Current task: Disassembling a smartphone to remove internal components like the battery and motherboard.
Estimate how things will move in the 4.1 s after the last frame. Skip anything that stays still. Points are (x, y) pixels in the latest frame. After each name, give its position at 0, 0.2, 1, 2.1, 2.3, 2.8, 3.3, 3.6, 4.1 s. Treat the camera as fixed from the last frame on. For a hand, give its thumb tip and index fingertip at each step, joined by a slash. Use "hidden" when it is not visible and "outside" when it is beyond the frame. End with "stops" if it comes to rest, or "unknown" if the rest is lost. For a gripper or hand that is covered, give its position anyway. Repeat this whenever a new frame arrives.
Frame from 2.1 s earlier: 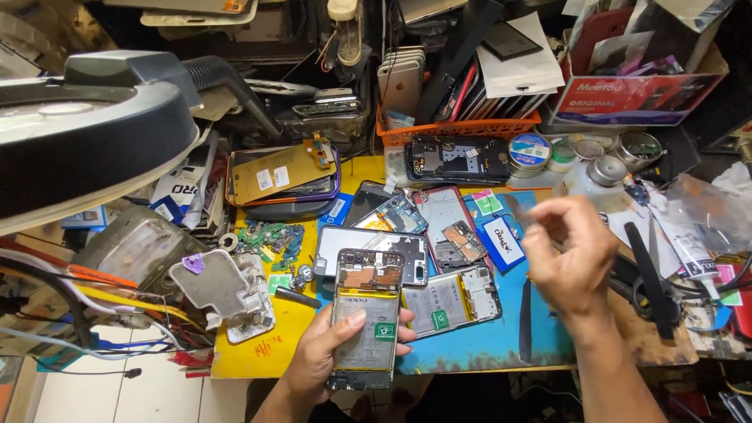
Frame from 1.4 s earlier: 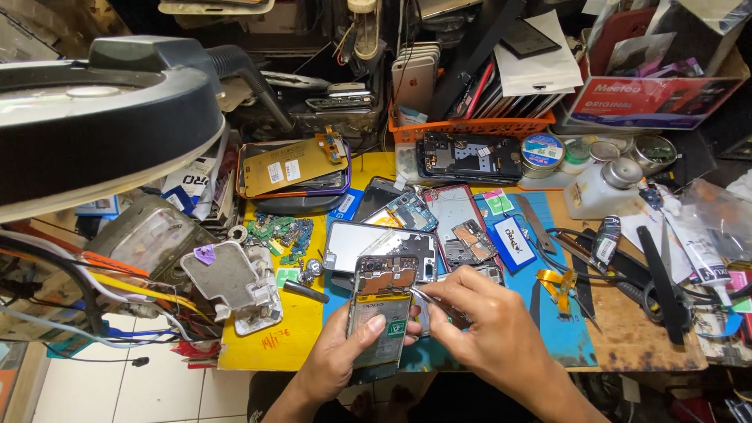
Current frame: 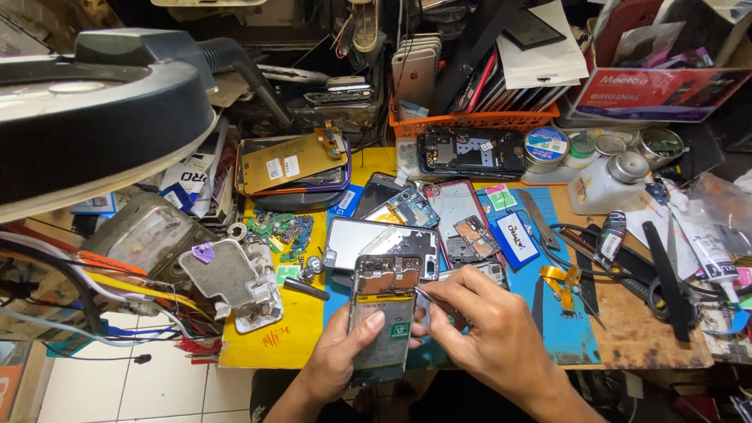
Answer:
opened smartphone frame with battery: (383, 318) (381, 322) (385, 321) (408, 292) (405, 296) (399, 300) (370, 309) (311, 315) (352, 312)
phone motherboard with copper and silver shields: (388, 275) (385, 272) (389, 285) (417, 252) (414, 255) (404, 266) (400, 238) (377, 238) (380, 244)
silver metal tweezers: (432, 301) (435, 304) (442, 278) (479, 258) (476, 258) (468, 261) (469, 245) (459, 241) (445, 235)
left hand: (384, 314)/(413, 303) (374, 309)/(409, 302) (384, 319)/(411, 302) (414, 276)/(437, 274) (411, 273)/(434, 264) (408, 286)/(424, 274) (370, 284)/(391, 280) (302, 295)/(328, 277) (344, 298)/(379, 281)
right hand: (433, 304)/(422, 289) (431, 306)/(424, 290) (441, 283)/(436, 268) (462, 255)/(455, 243) (455, 261)/(452, 245) (433, 265)/(442, 264) (435, 243)/(440, 240) (403, 234)/(405, 236) (442, 244)/(431, 231)

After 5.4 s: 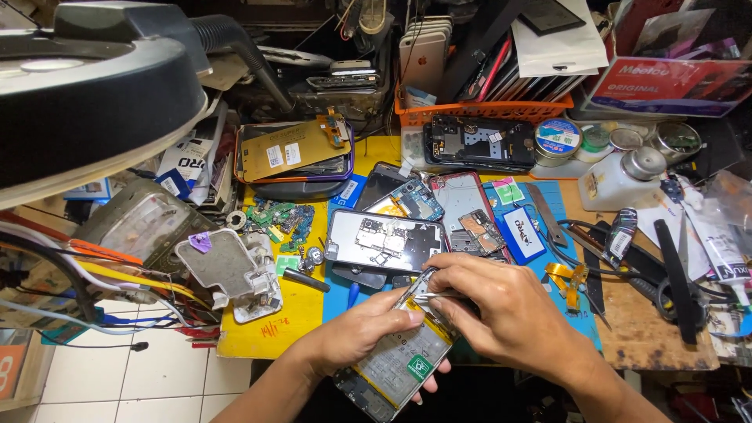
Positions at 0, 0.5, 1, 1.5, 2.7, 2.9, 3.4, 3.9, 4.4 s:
opened smartphone frame with battery: (402, 352) (401, 351) (396, 347) (389, 292) (375, 292) stops
silver metal tweezers: (441, 295) (437, 297) (436, 295) (464, 264) (451, 284) stops
left hand: (422, 317)/(439, 312) (427, 313)/(438, 318) (424, 313)/(436, 311) (405, 341)/(391, 249) (401, 294)/(409, 254) stops
right hand: (438, 300)/(438, 291) (431, 302)/(433, 289) (437, 300)/(440, 292) (454, 270)/(456, 269) (447, 291)/(447, 282) stops

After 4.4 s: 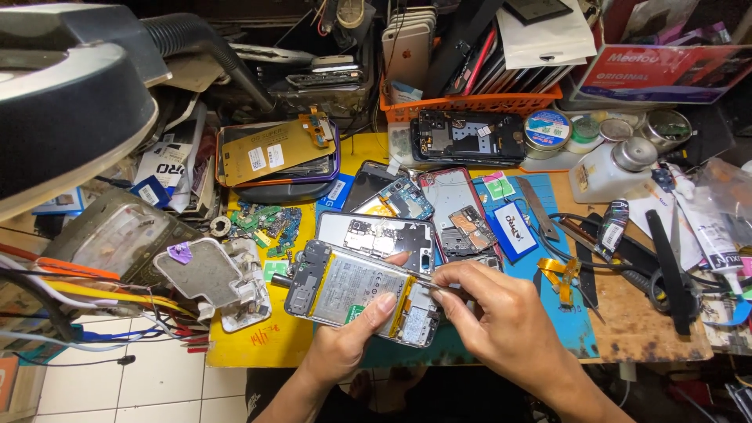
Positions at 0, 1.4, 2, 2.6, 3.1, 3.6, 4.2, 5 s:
opened smartphone frame with battery: (362, 294) (344, 286) (381, 296) stops
silver metal tweezers: (442, 287) (487, 296) (458, 289) (442, 276) (439, 276) (444, 279) (447, 286) (453, 291)
left hand: (387, 298)/(396, 257) (373, 286)/(371, 241) (411, 299)/(410, 255) (410, 302)/(403, 258) (410, 300)/(401, 258) (410, 302)/(406, 259) (411, 303)/(419, 264) (412, 305)/(421, 268)
right hand: (438, 295)/(436, 285) (473, 295)/(472, 291) (450, 293)/(452, 287) (446, 295)/(447, 286) (446, 294)/(446, 280) (452, 296)/(450, 284) (449, 298)/(451, 287) (450, 304)/(451, 294)

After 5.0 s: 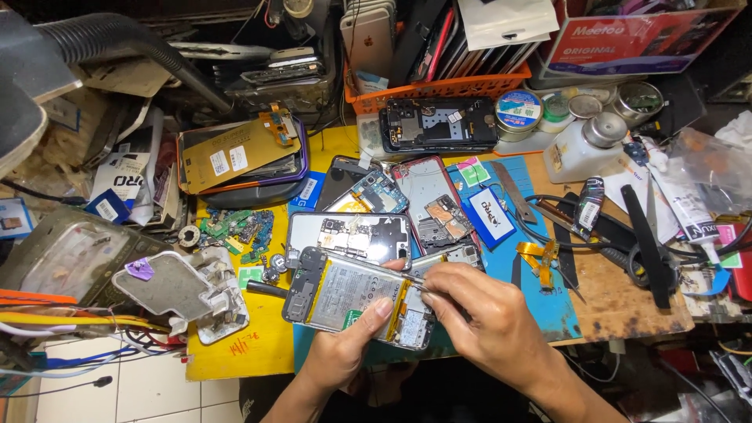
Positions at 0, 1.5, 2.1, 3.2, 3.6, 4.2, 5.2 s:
opened smartphone frame with battery: (360, 300) (350, 320) (351, 314) (369, 323) (366, 317) (363, 313) (399, 328)
silver metal tweezers: (428, 286) (435, 299) (447, 293) (419, 305) (420, 304) (461, 304) (536, 226)
left hand: (387, 303)/(395, 264) (390, 322)/(394, 268) (383, 319)/(388, 265) (406, 329)/(397, 267) (401, 328)/(402, 269) (397, 328)/(415, 280) (409, 334)/(433, 321)
right hand: (425, 299)/(426, 288) (414, 295)/(425, 296) (432, 298)/(435, 290) (423, 288)/(433, 305) (433, 291)/(439, 307) (437, 304)/(453, 317) (473, 265)/(467, 226)

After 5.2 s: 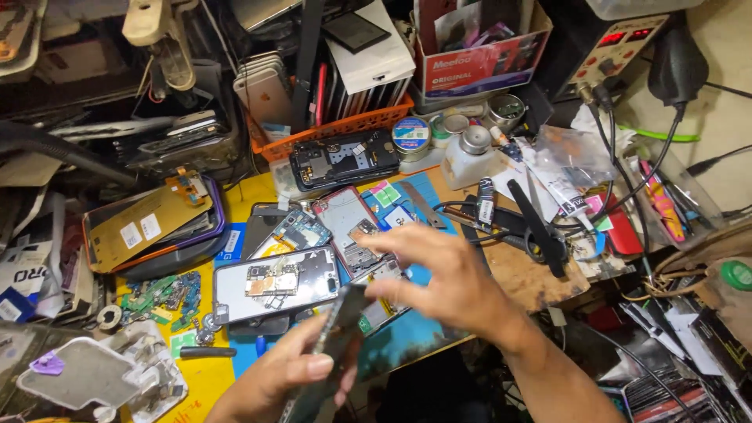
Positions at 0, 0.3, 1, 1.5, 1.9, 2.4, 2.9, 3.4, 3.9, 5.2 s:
opened smartphone frame with battery: (325, 356) (313, 300) (343, 273) (345, 271) (338, 265) (332, 265) (332, 264) (331, 267) (328, 268) (326, 260)
silver metal tweezers: (442, 233) (455, 215) (480, 226) (498, 233) stops
flat metal pry blade: (422, 204) (422, 204) (422, 204) (457, 172) (493, 136) (486, 136) (484, 134) (352, 267) (342, 264) (347, 262)
left hand: (330, 360)/(362, 341) (323, 293)/(331, 226) (321, 223)/(344, 199) (327, 228)/(343, 197) (322, 233)/(333, 200) (316, 236)/(328, 206) (316, 236)/(326, 208) (312, 242)/(324, 214) (313, 246)/(323, 215) (319, 244)/(314, 217)
right hand: (377, 281)/(368, 247) (468, 220)/(452, 193) (415, 202)/(415, 184) (469, 177)/(464, 154) (505, 135)/(493, 127) (504, 137)/(488, 131) (503, 140)/(485, 133) (360, 276)/(351, 265) (346, 278)/(333, 266) (349, 270)/(341, 263)

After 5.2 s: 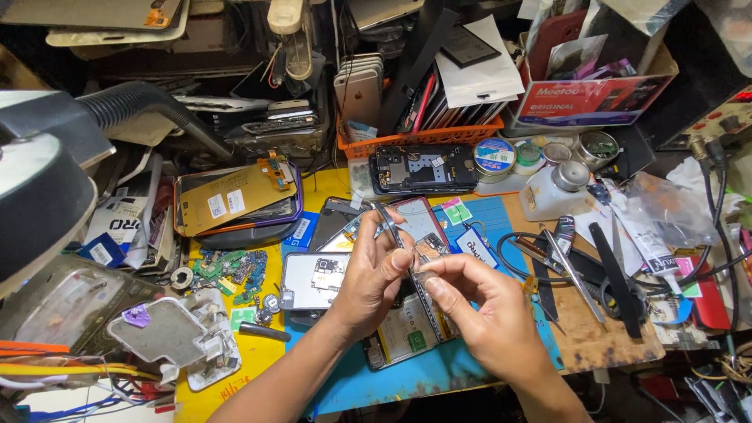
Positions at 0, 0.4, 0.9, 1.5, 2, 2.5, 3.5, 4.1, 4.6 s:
opened smartphone frame with battery: (408, 270) (402, 262) (401, 265) (398, 266) (399, 266) (398, 264) (285, 291) (321, 324) (358, 274)
flat metal pry blade: (427, 276) (424, 269) (425, 277) (424, 272) (423, 271) (453, 294) hidden (545, 262) (543, 295)
left hand: (409, 254)/(398, 223) (408, 270)/(384, 227) (409, 269)/(383, 227) (408, 274)/(381, 229) (408, 272)/(382, 228) (398, 257)/(382, 207) (232, 255)/(310, 226) (268, 278)/(347, 261) (373, 321)/(362, 234)
right hand: (430, 285)/(420, 276) (421, 286)/(425, 284) (423, 283)/(425, 282) (420, 285)/(430, 296) (419, 285)/(428, 294) (437, 295)/(446, 304) (370, 370)/(380, 374) (519, 256)/(526, 249) (420, 262)/(417, 247)

